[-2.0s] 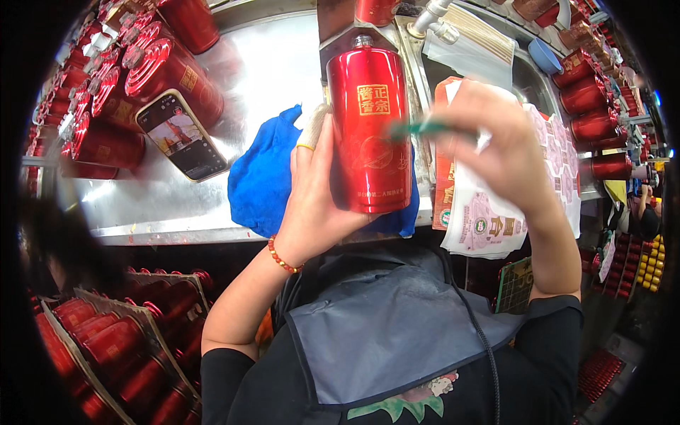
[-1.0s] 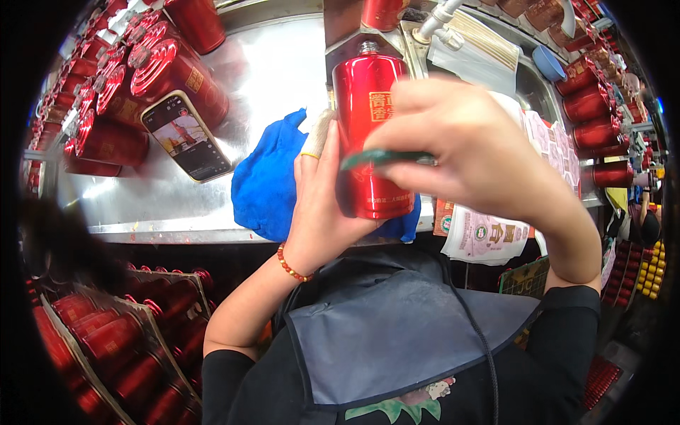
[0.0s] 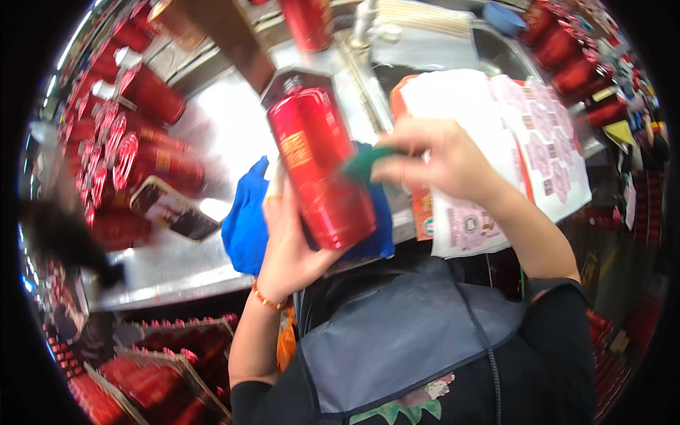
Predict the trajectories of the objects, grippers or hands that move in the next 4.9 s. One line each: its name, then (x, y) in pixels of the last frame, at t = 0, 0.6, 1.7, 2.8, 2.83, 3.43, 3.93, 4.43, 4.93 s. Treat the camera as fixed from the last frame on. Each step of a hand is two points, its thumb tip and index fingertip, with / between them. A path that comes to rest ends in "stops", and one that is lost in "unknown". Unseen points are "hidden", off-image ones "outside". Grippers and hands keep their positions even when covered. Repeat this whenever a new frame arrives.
red liquor bottle with gold lettering: (321, 165) (311, 176) (317, 168) stops
green plastic squeegee: (367, 163) (482, 61) (480, 100) (490, 264) (476, 276) (430, 254) (443, 252) stops
thin gold decal strip: hidden hidden hidden (359, 269) (359, 269) (358, 238) (374, 228) stops
left hand: (348, 238)/(299, 163) (358, 255)/(271, 185) (371, 282)/(286, 192) (354, 273)/(376, 266) (354, 276)/(378, 270) (326, 256)/(329, 252) (352, 235)/(282, 179) stops
right hand: (391, 167)/(387, 150) (469, 39)/(478, 53) (448, 64)/(447, 61) (458, 223)/(438, 202) (437, 240)/(412, 218) (383, 226)/(391, 225) (398, 216)/(403, 218) (409, 213)/(410, 218) (405, 214)/(408, 217)

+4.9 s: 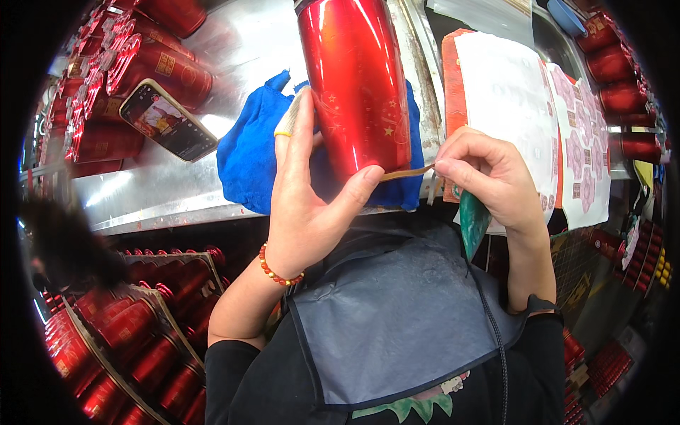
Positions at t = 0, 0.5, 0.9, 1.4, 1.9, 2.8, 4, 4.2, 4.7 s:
green plastic squeegee: (473, 223) (462, 217) (458, 219) (452, 222) (449, 222) stops
thin gold decal strip: (404, 173) (399, 172) (385, 176) (379, 177) (376, 178) hidden (376, 182) (372, 182) (380, 179)
left hand: (375, 173)/(308, 90) (378, 189)/(306, 96) (375, 182)/(316, 83) (377, 191)/(308, 90) (386, 185)/(319, 83) (384, 206)/(399, 188) (385, 175)/(367, 114) (385, 189)/(328, 115) (380, 205)/(403, 197)
right hand: (440, 167)/(441, 172) (428, 165)/(432, 170) (424, 169)/(427, 173) (416, 171)/(421, 175) (411, 170)/(418, 176) stops

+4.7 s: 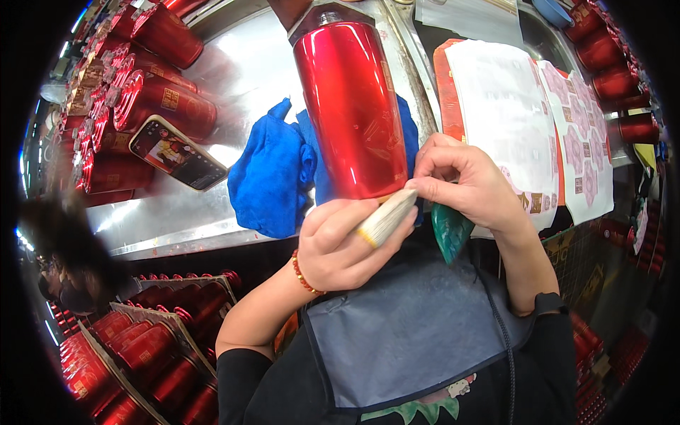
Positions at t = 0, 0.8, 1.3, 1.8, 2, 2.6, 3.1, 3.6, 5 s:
green plastic squeegee: (452, 229) (453, 235) (461, 219) (445, 226) (446, 227) (441, 226) (449, 226) (466, 188) (429, 94)
left hand: (387, 222)/(407, 213) (379, 201)/(324, 134) (382, 198)/(315, 119) (357, 198)/(299, 118) (363, 197)/(299, 117) (369, 198)/(298, 117) (374, 197)/(300, 117) (355, 222)/(317, 169) (349, 224)/(359, 212)
right hand: (411, 187)/(419, 189) (409, 192)/(417, 194) (421, 174)/(418, 158) (397, 185)/(391, 134) (398, 186)/(389, 134) (395, 185)/(387, 131) (396, 188)/(385, 134) (408, 145)/(400, 102) (353, 75)/(352, 69)

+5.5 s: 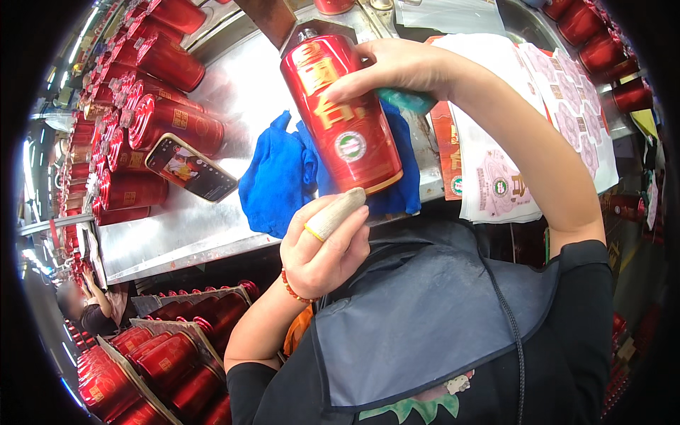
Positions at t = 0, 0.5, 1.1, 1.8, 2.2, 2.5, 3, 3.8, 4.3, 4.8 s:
green plastic squeegee: (406, 101) (399, 121) (414, 83) (387, 116) (393, 109) (401, 91) (418, 119) (414, 119) (413, 137) (453, 189)
thin gold decal strip: (382, 185) (383, 186) (385, 183) (382, 184) (381, 183) (386, 182) (379, 186) (384, 184) (369, 190) (369, 189)
left hand: (353, 222)/(363, 208) (360, 224)/(366, 209) (359, 224)/(365, 206) (363, 226)/(366, 205) (365, 227)/(366, 205) (366, 227)/(367, 206) (350, 195)/(308, 141) (362, 186)/(309, 128) (361, 194)/(302, 133) (353, 201)/(308, 138)
right hand: (327, 106)/(339, 74) (321, 108)/(341, 64) (334, 89)/(338, 69) (313, 112)/(335, 67) (319, 109)/(332, 70) (330, 96)/(328, 77) (343, 107)/(338, 76) (341, 116)/(336, 83) (329, 115)/(347, 66) (388, 166)/(375, 106)

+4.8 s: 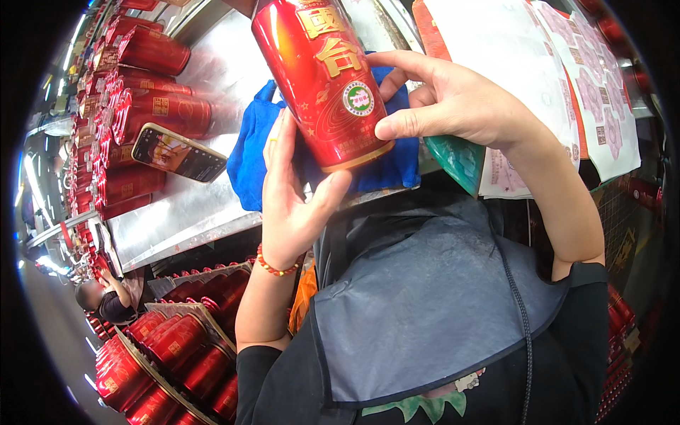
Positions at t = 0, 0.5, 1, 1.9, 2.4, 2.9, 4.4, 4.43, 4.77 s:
red liquor bottle with gold lettering: (322, 83) (319, 84) (323, 82) (324, 82) (331, 79) (337, 80) (331, 77) (331, 76) (338, 77)
green plastic squeegee: (458, 159) (446, 161) (465, 158) (456, 182) (430, 138) (440, 126) (439, 119) stops
thin gold decal strip: (359, 160) (370, 157) (369, 156) (357, 163) (356, 165) (378, 157) (358, 162) (357, 162) (372, 159)
left hand: (346, 174)/(293, 109) (350, 160)/(305, 101) (359, 170)/(286, 102) (358, 166)/(289, 97) (364, 198)/(383, 178) (335, 201)/(338, 179) (363, 198)/(379, 178) (372, 195)/(389, 175) (340, 188)/(291, 143)
right hand: (377, 135)/(366, 67) (372, 138)/(360, 68) (394, 132)/(380, 78) (393, 150)/(378, 89) (345, 106)/(352, 44) (346, 103)/(350, 43) (350, 100)/(344, 48) (350, 103)/(343, 49) (350, 102)/(348, 45)

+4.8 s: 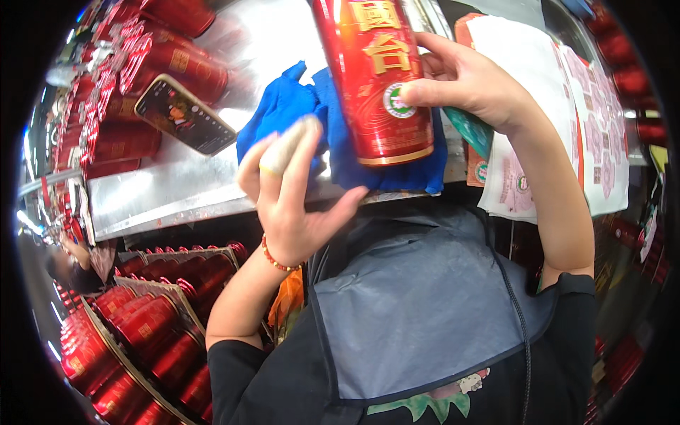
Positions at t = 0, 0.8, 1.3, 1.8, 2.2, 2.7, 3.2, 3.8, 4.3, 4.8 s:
red liquor bottle with gold lettering: (379, 72) (385, 67) (383, 72) (383, 73) (386, 72) (372, 72) (370, 71) (367, 83) stops
green plastic squeegee: (470, 132) (495, 186) (486, 189) (486, 188) (494, 104) (445, 76) (445, 85) (494, 110) (484, 104) (456, 72)
thin gold decal strip: (396, 159) (402, 154) (409, 157) (410, 157) (412, 157) (416, 156) (421, 158) (397, 180) stops
left hand: (356, 183)/(321, 127) (390, 153)/(334, 70) (386, 164)/(335, 82) (389, 163)/(333, 81) (368, 194)/(373, 165) (371, 189)/(388, 177) (388, 193)/(407, 181) (400, 172)/(326, 75) (391, 176)/(321, 80) (392, 174)/(324, 74)
right hand: (395, 99)/(390, 45) (430, 147)/(426, 72) (422, 153)/(412, 72) (420, 153)/(409, 72) (429, 61)/(423, 34) (339, 34)/(353, 7) (348, 44)/(376, 25) (453, 44)/(428, 64) (454, 45)/(443, 86) (454, 72)/(434, 49)

